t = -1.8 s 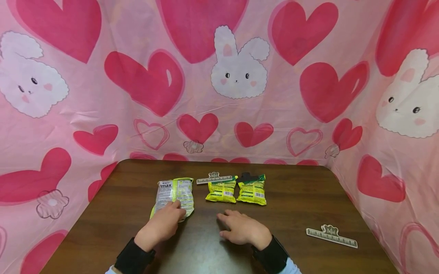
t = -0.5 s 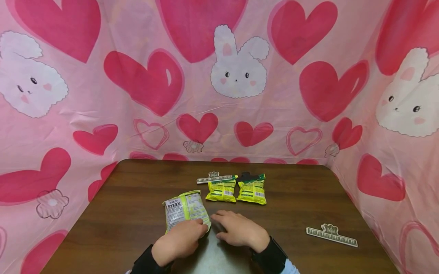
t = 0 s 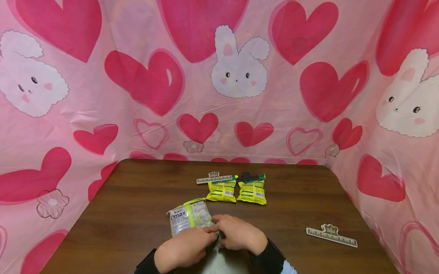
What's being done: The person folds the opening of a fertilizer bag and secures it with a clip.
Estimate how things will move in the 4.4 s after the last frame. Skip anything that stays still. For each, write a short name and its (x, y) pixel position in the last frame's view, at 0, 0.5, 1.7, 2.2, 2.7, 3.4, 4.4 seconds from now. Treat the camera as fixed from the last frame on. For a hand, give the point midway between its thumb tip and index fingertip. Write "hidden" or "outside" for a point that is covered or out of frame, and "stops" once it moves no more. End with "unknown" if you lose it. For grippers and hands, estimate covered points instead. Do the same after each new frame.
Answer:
green and white fertilizer bag: (193, 222) (199, 232) (200, 238) (205, 228) (214, 222) stops
left hand: (206, 252) (209, 259) (201, 235) (203, 222) (211, 223) (214, 223) (206, 222)
right hand: (209, 243) (218, 251) (217, 243) (220, 232) (221, 225) (220, 213) (216, 222)

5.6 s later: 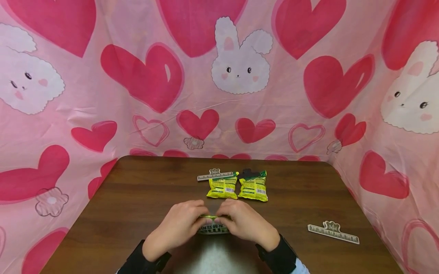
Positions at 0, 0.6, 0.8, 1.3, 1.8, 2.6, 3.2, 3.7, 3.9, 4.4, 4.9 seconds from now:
right hand: (211, 225) (217, 223) (218, 224) (215, 221) (211, 223) (209, 225) (220, 222) (224, 220) (225, 221) (226, 222) (234, 222)

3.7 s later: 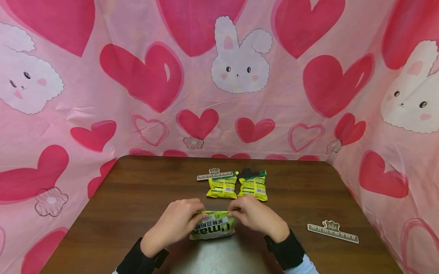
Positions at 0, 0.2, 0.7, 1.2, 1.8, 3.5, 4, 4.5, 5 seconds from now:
white piano-key clip: (333, 231) (333, 231) (333, 231) (333, 231) (333, 231) (333, 231) (322, 230) (312, 228) (308, 227)
right hand: (224, 220) (224, 221) (226, 222) (234, 222) (235, 227) (305, 219) unknown

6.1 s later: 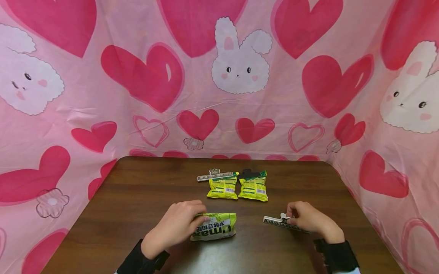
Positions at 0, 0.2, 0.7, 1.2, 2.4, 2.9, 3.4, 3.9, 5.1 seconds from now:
white piano-key clip: (285, 223) (281, 224) (275, 222) (264, 214) (250, 216) (242, 218) (238, 220) (239, 219) (233, 221)
right hand: (287, 223) (280, 223) (271, 225) (262, 218) (249, 220) (242, 224) (238, 225) (237, 223) (233, 226)

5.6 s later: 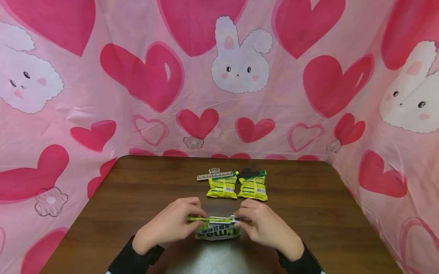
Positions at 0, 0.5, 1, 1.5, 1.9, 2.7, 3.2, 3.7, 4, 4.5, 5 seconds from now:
green and white fertilizer bag: (217, 230) (217, 230) (215, 229) (215, 229) (215, 229) (215, 228) (214, 230) (213, 234) (212, 241) stops
white piano-key clip: (233, 221) (230, 221) (227, 220) (226, 220) (225, 219) (225, 219) (224, 227) (218, 239) (207, 251) (201, 252) (195, 252)
left hand: (203, 227) (200, 225) (199, 222) (199, 221) (199, 221) (203, 225) (201, 230) (196, 230) (193, 227) (192, 221) (189, 225)
right hand: (231, 227) (227, 228) (225, 227) (223, 226) (223, 226) (225, 225) (222, 235) (218, 247) (213, 248) (218, 250) (222, 244)

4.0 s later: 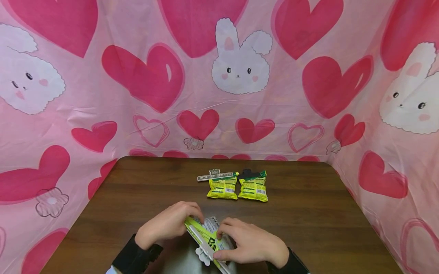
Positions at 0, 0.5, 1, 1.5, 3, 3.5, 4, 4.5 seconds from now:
green and white fertilizer bag: (213, 241) (211, 242) (213, 243) (212, 243) (194, 231) (182, 220) (178, 214) hidden
white piano-key clip: (207, 252) (201, 253) (195, 252) (190, 244) (177, 224) (167, 213) (164, 206) hidden
left hand: (193, 228) (193, 221) (189, 226) (204, 226) (208, 246) (194, 235) (183, 223) unknown
right hand: (213, 249) (219, 251) (222, 244) (218, 243) (215, 240) (218, 239) (218, 239) unknown

